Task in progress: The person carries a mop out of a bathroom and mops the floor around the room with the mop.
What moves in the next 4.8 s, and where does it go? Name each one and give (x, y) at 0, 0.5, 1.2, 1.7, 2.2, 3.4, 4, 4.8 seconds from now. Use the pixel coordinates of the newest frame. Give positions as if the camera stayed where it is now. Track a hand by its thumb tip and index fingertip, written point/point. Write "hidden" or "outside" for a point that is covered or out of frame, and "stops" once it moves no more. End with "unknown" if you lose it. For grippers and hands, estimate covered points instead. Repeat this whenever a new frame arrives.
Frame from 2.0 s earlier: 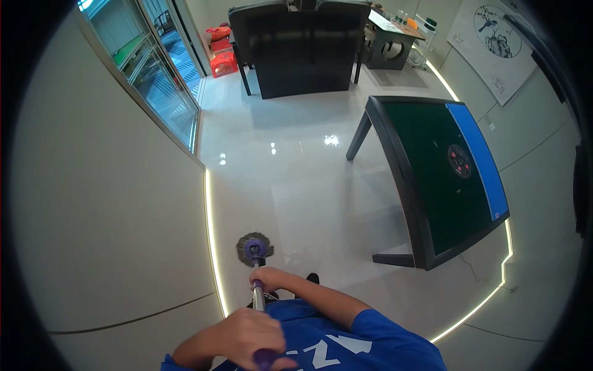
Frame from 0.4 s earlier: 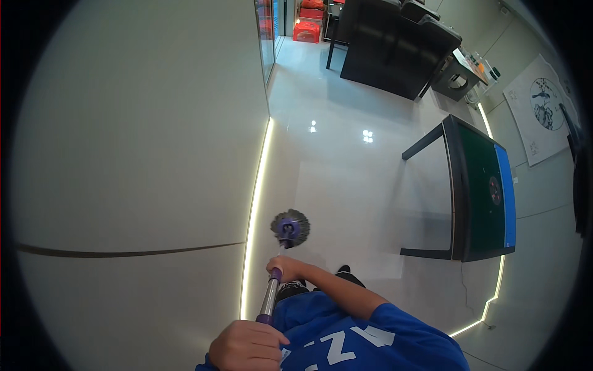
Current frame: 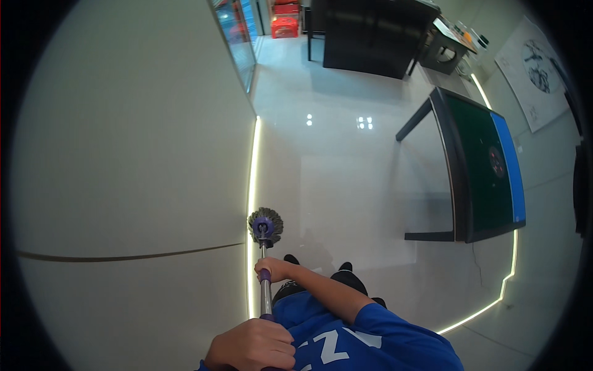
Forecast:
purple spin mop with grey head: (265, 276) (375, 280) (386, 266) (273, 290) (224, 307) (276, 167) (246, 290) (348, 180)
left hand: (298, 369)/(269, 364) outside (366, 316)/(362, 319) (186, 369)/(191, 369) outside (242, 232)/(248, 228) outside (332, 245)/(330, 233)
right hand: (263, 282)/(264, 275) (348, 282)/(350, 279) (371, 266)/(376, 264) (278, 305)/(278, 300) (245, 327)/(242, 325) (305, 262)/(306, 256) (238, 355)/(232, 347) (334, 219)/(330, 224)

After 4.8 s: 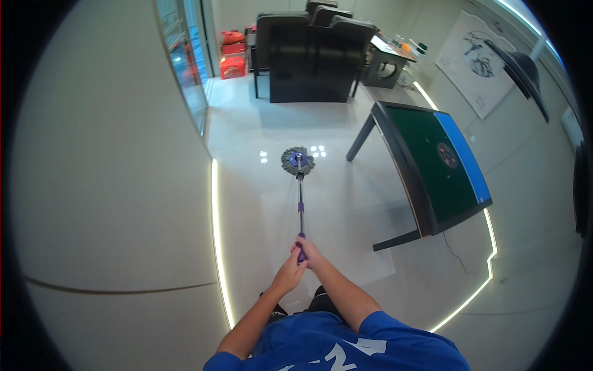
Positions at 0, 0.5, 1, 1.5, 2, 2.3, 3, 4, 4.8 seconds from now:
purple spin mop with grey head: (301, 199) (333, 259) (336, 266) (364, 186) (365, 210) (353, 274) (364, 311) (394, 311) (427, 333)
left hand: (299, 262)/(295, 251) (247, 312)/(243, 313) (245, 321)/(248, 324) (264, 370)/(265, 370) outside outside outside outside (367, 356)/(365, 352)
right hand: (297, 239)/(294, 245) (365, 369)/outside (362, 349)/(363, 356) (366, 227)/(370, 232) (374, 276)/(376, 280) (367, 370)/(366, 368) outside outside (491, 362)/(489, 366)

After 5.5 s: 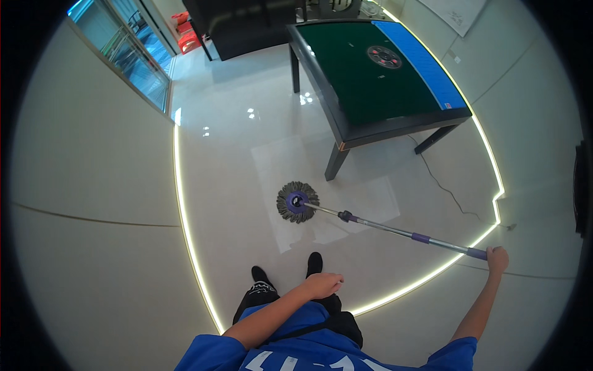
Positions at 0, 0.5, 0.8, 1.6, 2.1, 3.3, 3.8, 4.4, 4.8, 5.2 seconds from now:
purple spin mop with grey head: (378, 225) (297, 183) (267, 189) (221, 218) (367, 209) (256, 260) (251, 278) (389, 231) (425, 217) (376, 220)
left hand: (340, 286)/(341, 282) (316, 214)/(311, 189) (323, 201)/(321, 197) (262, 226)/(260, 225) (408, 229)/(403, 226) (306, 253)/(302, 247) (291, 270)/(282, 270) (427, 243)/(423, 238) (461, 234)/(457, 230) (426, 224)/(421, 220)
right hand: (492, 247)/(495, 255) (429, 175)/(434, 184) (379, 183)/(383, 193) (290, 208)/(300, 212) (480, 199)/(486, 209) (339, 270)/(345, 249) (339, 295)/(338, 285) (499, 243)/(498, 240) (527, 231)/(526, 237) (512, 200)/(511, 211)

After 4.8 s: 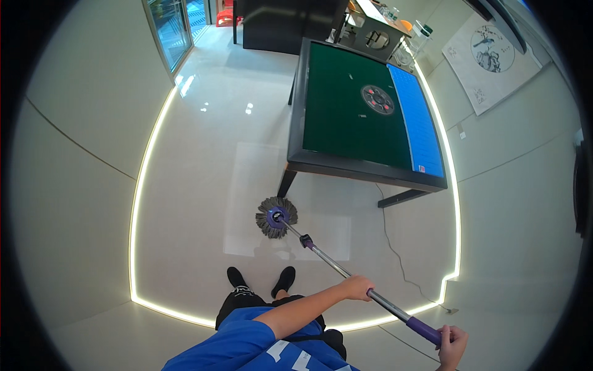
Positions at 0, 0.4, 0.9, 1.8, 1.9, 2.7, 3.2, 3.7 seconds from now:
purple spin mop with grey head: (334, 265) (279, 246) (165, 230) (304, 262) (336, 270) (230, 268) (168, 279) (213, 310)
left hand: (369, 299)/(366, 293) (330, 272)/(328, 267) (204, 233)/(200, 232) (344, 279)/(339, 274) (373, 290)/(368, 285) (284, 271)/(280, 268) (207, 283)/(213, 282) (275, 333)/(274, 332)
right hand: (442, 329)/(439, 334) (428, 292)/(424, 302) (223, 255)/(225, 250) (424, 273)/(420, 273) (454, 282)/(451, 285) (343, 276)/(343, 270) (230, 310)/(223, 294) (272, 291)/(267, 286)

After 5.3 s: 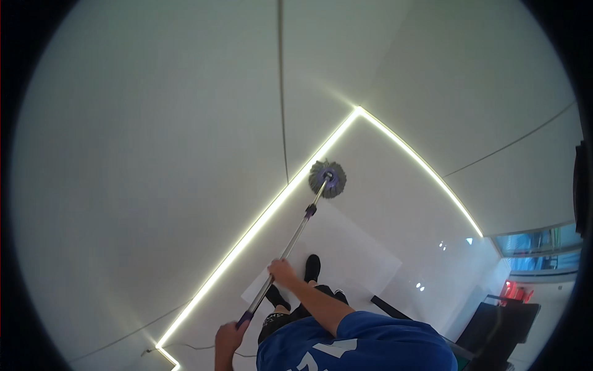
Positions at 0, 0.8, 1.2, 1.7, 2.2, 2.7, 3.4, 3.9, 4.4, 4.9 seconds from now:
purple spin mop with grey head: (293, 241) (348, 181) (287, 263) (264, 288) (388, 212) (340, 233) (334, 251) (360, 240) (226, 292) (242, 251)
left hand: (248, 324)/(239, 333) (312, 248)/(309, 236) (213, 349)/(215, 336) (165, 358)/(170, 342) (344, 263)/(343, 250) (255, 296)/(256, 286) (240, 304)/(233, 296) (293, 291)/(291, 282) (149, 360)/(151, 355) (172, 330)/(175, 325)
right hand: (274, 278)/(272, 273) (327, 261)/(334, 246) (239, 327)/(224, 315) (198, 340)/(200, 331) (349, 245)/(349, 238) (281, 283)/(279, 275) (283, 290)/(284, 287) (325, 269)/(326, 263) (193, 337)/(195, 332) (212, 298)/(212, 292)

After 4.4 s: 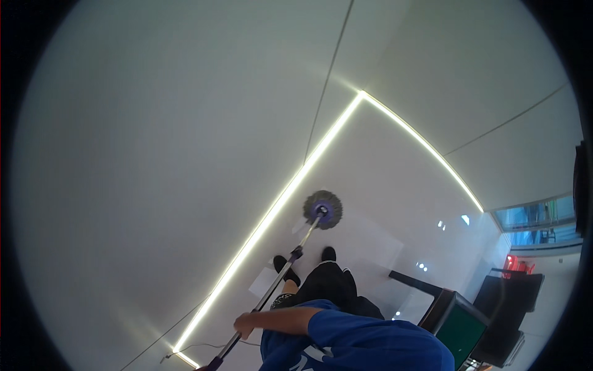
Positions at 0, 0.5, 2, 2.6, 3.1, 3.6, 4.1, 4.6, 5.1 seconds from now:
purple spin mop with grey head: (275, 284) (290, 238) (311, 284) (296, 297) (249, 339) (264, 345) (316, 310) (251, 349) outside
left hand: outside (235, 339)/(234, 332) outside (242, 362)/(237, 358) outside outside (291, 367)/(286, 364) outside outside
right hand: (248, 338)/(248, 332) (261, 293)/(259, 287) (269, 334)/(260, 327) (270, 318)/(269, 314) (229, 370)/(227, 364) outside/(238, 370) (288, 335)/(288, 325) (239, 367)/(228, 361) outside

